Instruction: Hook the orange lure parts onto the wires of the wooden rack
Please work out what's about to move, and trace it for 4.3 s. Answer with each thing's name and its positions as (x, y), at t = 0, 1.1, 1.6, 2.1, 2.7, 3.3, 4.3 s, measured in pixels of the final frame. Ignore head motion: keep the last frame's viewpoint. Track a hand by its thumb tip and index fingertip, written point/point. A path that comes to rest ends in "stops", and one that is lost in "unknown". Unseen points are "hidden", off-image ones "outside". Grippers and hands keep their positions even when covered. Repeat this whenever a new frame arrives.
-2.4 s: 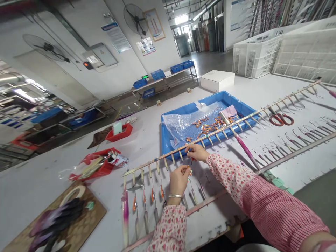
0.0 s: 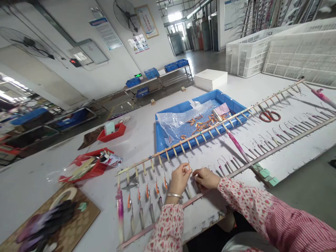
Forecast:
orange metallic lure part: hidden (189, 167) (190, 162) (191, 161) (193, 161) (195, 165) (196, 166)
handful of orange lure parts: (184, 172) (184, 166) (187, 164) (187, 163) (189, 162) (189, 165) (190, 168)
left hand: (190, 170)/(190, 166) (188, 162)/(189, 160) (192, 160)/(193, 160) (192, 159)/(192, 158) (194, 159)/(194, 159) (194, 162)/(196, 163) (196, 165)/(198, 167)
right hand: (196, 178)/(194, 181) (190, 148)/(187, 147) (190, 149)/(186, 148) (191, 148)/(186, 146) (191, 149)/(186, 146) (203, 177)/(200, 177) (202, 177)/(203, 174)

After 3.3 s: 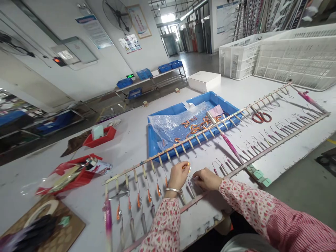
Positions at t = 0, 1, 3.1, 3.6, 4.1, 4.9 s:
handful of orange lure parts: (183, 169) (185, 173) hidden hidden hidden (189, 162)
left hand: (188, 166)/(191, 168) (190, 170)/(192, 172) (201, 180)/(199, 171) unknown

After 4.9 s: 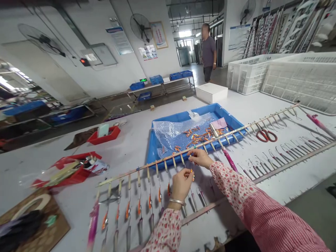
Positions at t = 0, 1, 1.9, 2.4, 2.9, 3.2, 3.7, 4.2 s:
orange metallic lure part: (192, 175) (194, 178) (196, 183) (188, 193) hidden hidden hidden hidden
orange metallic lure part: hidden hidden hidden hidden (189, 187) (195, 188) (199, 180) (200, 176)
handful of orange lure parts: (186, 176) (188, 179) (191, 185) (187, 189) (185, 194) (185, 188) (191, 174) (195, 172)
left hand: (193, 172)/(193, 174) (195, 177)/(196, 181) (197, 183)/(197, 188) (190, 178)/(191, 174) (184, 179)/(185, 180) (193, 181)/(193, 183) (196, 171)/(198, 170) (201, 168)/(201, 169)
right hand: (189, 159)/(187, 157) (201, 199)/(199, 194) (203, 194)/(199, 190) (201, 186)/(199, 187) (192, 185)/(195, 190) (197, 183)/(200, 187) (198, 156)/(194, 155) (198, 155)/(195, 153)

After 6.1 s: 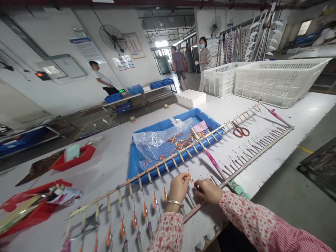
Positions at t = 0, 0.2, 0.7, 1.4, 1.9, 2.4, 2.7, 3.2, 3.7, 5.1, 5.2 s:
orange metallic lure part: hidden hidden (183, 182) (187, 171) (190, 166) (190, 165) (191, 166) (195, 170) (197, 174) hidden hidden
handful of orange lure parts: (184, 181) (182, 184) (182, 187) (181, 173) (186, 168) (186, 168) (187, 168) (191, 171) (191, 173) (187, 174) (185, 173)
left hand: (189, 176)/(191, 178) (181, 172)/(183, 169) (180, 174)/(180, 170) (187, 168)/(188, 167) (190, 164)/(191, 164) (189, 164)/(191, 163) (190, 166)/(192, 166) (195, 168)/(196, 170) (196, 172)/(197, 175) (194, 167)/(194, 168) (193, 167)/(194, 166)
right hand: (199, 190)/(194, 188) (198, 187)/(195, 187) (185, 180)/(186, 181) (188, 155)/(186, 156) (188, 154)/(187, 154) (187, 154)/(188, 154) (188, 154)/(187, 154) (204, 184)/(202, 183) (202, 183)/(203, 180) (196, 174)/(196, 172) (199, 163)/(198, 162)

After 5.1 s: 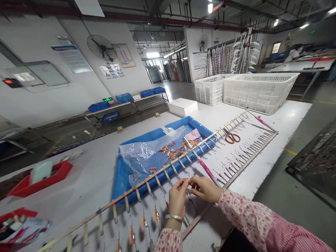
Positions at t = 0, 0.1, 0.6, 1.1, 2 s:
orange metallic lure part: (188, 182) (187, 181) (192, 180) (193, 178) (197, 178)
handful of orange lure parts: (181, 187) (179, 186) (187, 176) (188, 176) (191, 177)
left hand: (188, 179)/(188, 180) (187, 178)/(188, 178) (191, 172)/(193, 173) (192, 171)/(193, 173) (197, 175)/(198, 178)
right hand: (191, 187)/(191, 185) (193, 173)/(192, 173) (192, 161)/(187, 162) (191, 162)/(187, 164) (207, 190)/(203, 185)

